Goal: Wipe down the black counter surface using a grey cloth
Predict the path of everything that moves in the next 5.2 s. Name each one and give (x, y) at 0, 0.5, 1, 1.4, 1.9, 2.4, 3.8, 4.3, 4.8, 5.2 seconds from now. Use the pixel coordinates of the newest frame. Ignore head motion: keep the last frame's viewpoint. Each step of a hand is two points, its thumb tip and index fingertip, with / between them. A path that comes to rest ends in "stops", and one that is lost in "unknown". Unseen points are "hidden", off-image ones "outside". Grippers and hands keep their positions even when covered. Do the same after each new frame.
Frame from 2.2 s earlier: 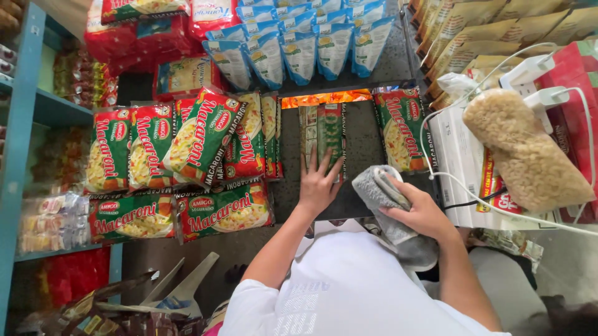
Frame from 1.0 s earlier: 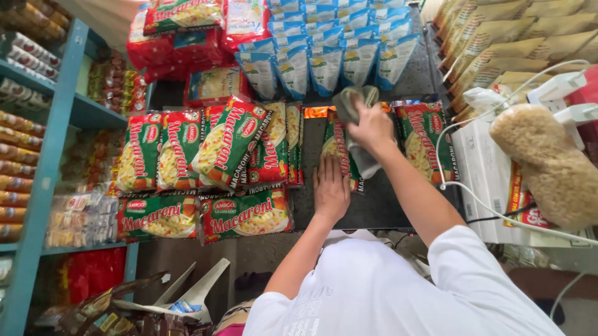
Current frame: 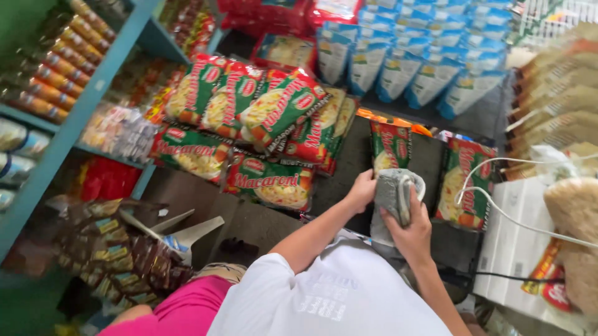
grey cloth: (392, 201) (403, 223) (401, 217) (436, 226) (445, 226) (418, 199) (443, 171) (443, 173) (400, 189) (405, 172)
green and red macaroni packet: (391, 154) (357, 100) (235, 106) stops
green and red macaroni packet: (464, 183) (464, 183) (464, 183) (464, 183) (448, 172) (402, 166) (402, 170) (399, 173) (404, 174) (389, 179)
left hand: (389, 178)/(388, 177) (334, 134)/(333, 112) (268, 124)/(251, 98) (406, 180)/(406, 162) (407, 193)/(413, 175) (392, 191)/(391, 163) (401, 199)/(391, 164) (381, 205)/(383, 176) (380, 211)/(373, 172) (364, 196)/(363, 176)
right hand: (382, 212)/(410, 186) (399, 217)/(426, 197) (392, 214)/(418, 192) (424, 227)/(471, 211) (433, 222)/(477, 205) (408, 199)/(430, 170) (440, 156)/(467, 139) (441, 157)/(468, 140) (387, 188)/(393, 155) (394, 167)/(403, 140)

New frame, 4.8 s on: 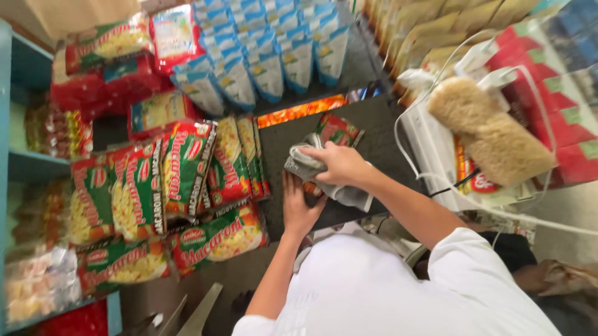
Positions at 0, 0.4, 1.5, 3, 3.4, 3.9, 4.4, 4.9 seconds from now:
grey cloth: (325, 173) (323, 153) (321, 171) (338, 159) (344, 139) (338, 142) (347, 131) (351, 141)
green and red macaroni packet: (325, 154) (316, 166) (323, 151) (318, 165) (322, 164) (320, 163) (320, 160) (324, 157)
left hand: (326, 198)/(297, 170) (306, 195)/(292, 179) (320, 192)/(298, 174) (329, 194)/(306, 173) (330, 195)/(306, 176) (330, 195)/(306, 176) (329, 195)/(305, 176) (329, 171)/(314, 149)
right hand: (314, 179)/(301, 148) (312, 155)/(305, 128) (311, 174)/(297, 145) (326, 157)/(320, 123) (333, 135)/(336, 104) (328, 139)/(330, 106) (334, 123)/(341, 94) (341, 139)/(346, 98)

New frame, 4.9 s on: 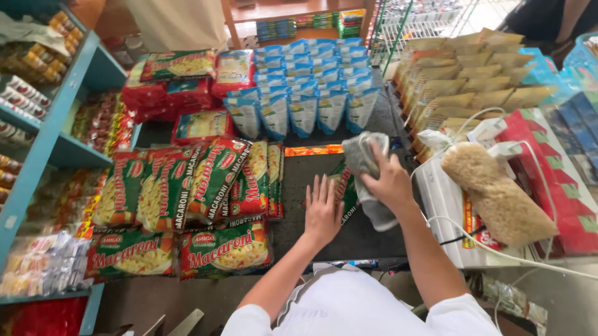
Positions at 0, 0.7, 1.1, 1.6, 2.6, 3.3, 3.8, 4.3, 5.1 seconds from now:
grey cloth: (369, 179) (377, 198) (363, 188) (366, 222) (362, 222) (351, 191) (349, 171) (360, 206) (376, 225)
green and red macaroni packet: (341, 189) (343, 196) (333, 195) (333, 178) (335, 183) (324, 180) (327, 180) (326, 182) (344, 205)
left hand: (344, 203)/(334, 180) (358, 179)/(364, 160) (337, 186)/(328, 164) (336, 171)/(333, 156) (337, 162)/(330, 148) (326, 160)/(320, 144) (328, 159)/(321, 146) (327, 158)/(322, 146) (349, 190)/(349, 176)
right hand: (360, 175)/(370, 141) (369, 187)/(394, 165) (352, 183)/(366, 156) (354, 216)/(368, 193) (354, 218)/(362, 188) (341, 182)/(352, 161) (339, 160)/(351, 139) (349, 203)/(351, 175) (369, 237)/(383, 206)

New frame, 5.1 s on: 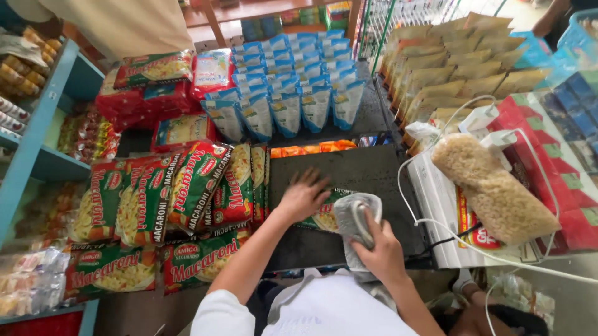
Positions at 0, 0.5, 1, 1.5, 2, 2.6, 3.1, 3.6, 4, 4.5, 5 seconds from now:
grey cloth: (358, 229) (339, 189) (347, 211) (327, 174) (344, 214) (330, 195) (330, 186) (340, 212) (327, 182) (341, 216) (317, 177)
green and red macaroni packet: (325, 209) (312, 199) (310, 192) (302, 194) (309, 200) stops
left hand: (329, 193)/(330, 178) (334, 212)/(329, 194) (328, 209)/(323, 195) (324, 206)/(321, 192) (315, 197)/(309, 179) (314, 194)/(306, 178) (316, 195)/(308, 177) (313, 196)/(307, 176) stops
right hand: (352, 242)/(365, 208) (330, 184)/(333, 160) (336, 206)/(340, 180) (317, 171)/(320, 148) (334, 213)/(337, 183) (320, 194)/(323, 166) (317, 177)/(323, 156) (331, 212)/(336, 182) (312, 173)/(322, 155) (330, 217)/(336, 185) (305, 170)/(313, 145)

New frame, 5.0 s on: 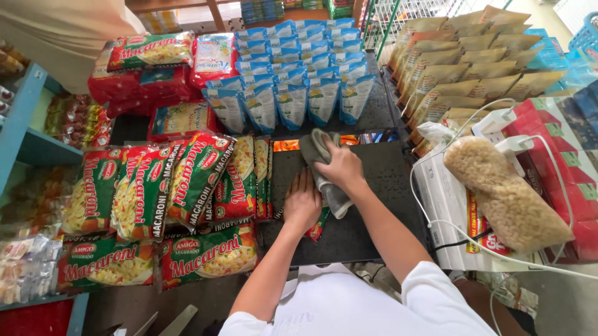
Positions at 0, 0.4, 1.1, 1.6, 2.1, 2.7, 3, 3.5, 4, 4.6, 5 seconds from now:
grey cloth: (324, 172) (347, 224) (339, 203) (336, 178) (355, 221) (333, 165) (349, 217) (333, 173) (353, 229) (333, 168) (366, 245)
green and red macaroni packet: (313, 198) (319, 195) (316, 185) (321, 193) (321, 184) (323, 192) (317, 183) stops
left hand: (317, 191)/(310, 171) (316, 190)/(310, 171) (321, 198)/(308, 163) (319, 184)/(312, 162) (319, 180)/(313, 163) (319, 181)/(314, 162) (316, 182)/(312, 162) (319, 179)/(310, 160) (318, 180)/(308, 160) (317, 180)/(307, 161) (309, 182)/(307, 170)
right hand: (313, 165)/(321, 138) (337, 224)/(345, 190) (331, 205)/(340, 177) (327, 170)/(335, 148) (345, 220)/(355, 191) (322, 161)/(329, 136) (341, 221)/(348, 189) (326, 166)/(335, 144) (344, 229)/(352, 196) (318, 162)/(327, 136) (351, 241)/(352, 208)

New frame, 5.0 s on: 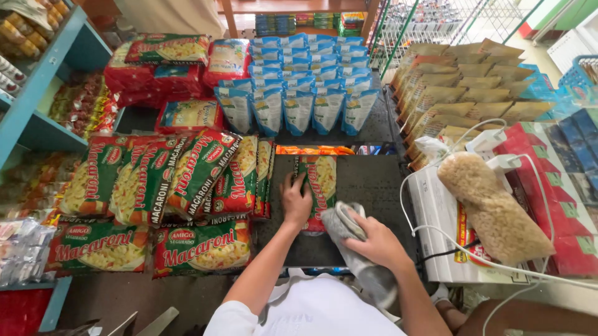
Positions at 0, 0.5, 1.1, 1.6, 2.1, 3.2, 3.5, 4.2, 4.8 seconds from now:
grey cloth: (357, 250) (350, 248) (360, 222) (341, 206) (331, 196) (330, 192) (346, 171) (349, 168) (356, 172)
green and red macaroni packet: (316, 191) (312, 180) (321, 173) (331, 190) stops
left hand: (307, 187)/(305, 175) (312, 183)/(305, 179) (323, 198)/(310, 179) (316, 203)/(310, 184) (316, 201)/(309, 187) (317, 203)/(311, 186) stops
right hand: (343, 246)/(346, 214) (338, 237)/(343, 213) (350, 211)/(368, 185) (336, 205)/(341, 175) (319, 198)/(322, 168) (320, 193)/(324, 167) (339, 161)/(348, 144) (343, 157)/(351, 137) (349, 161)/(359, 147)

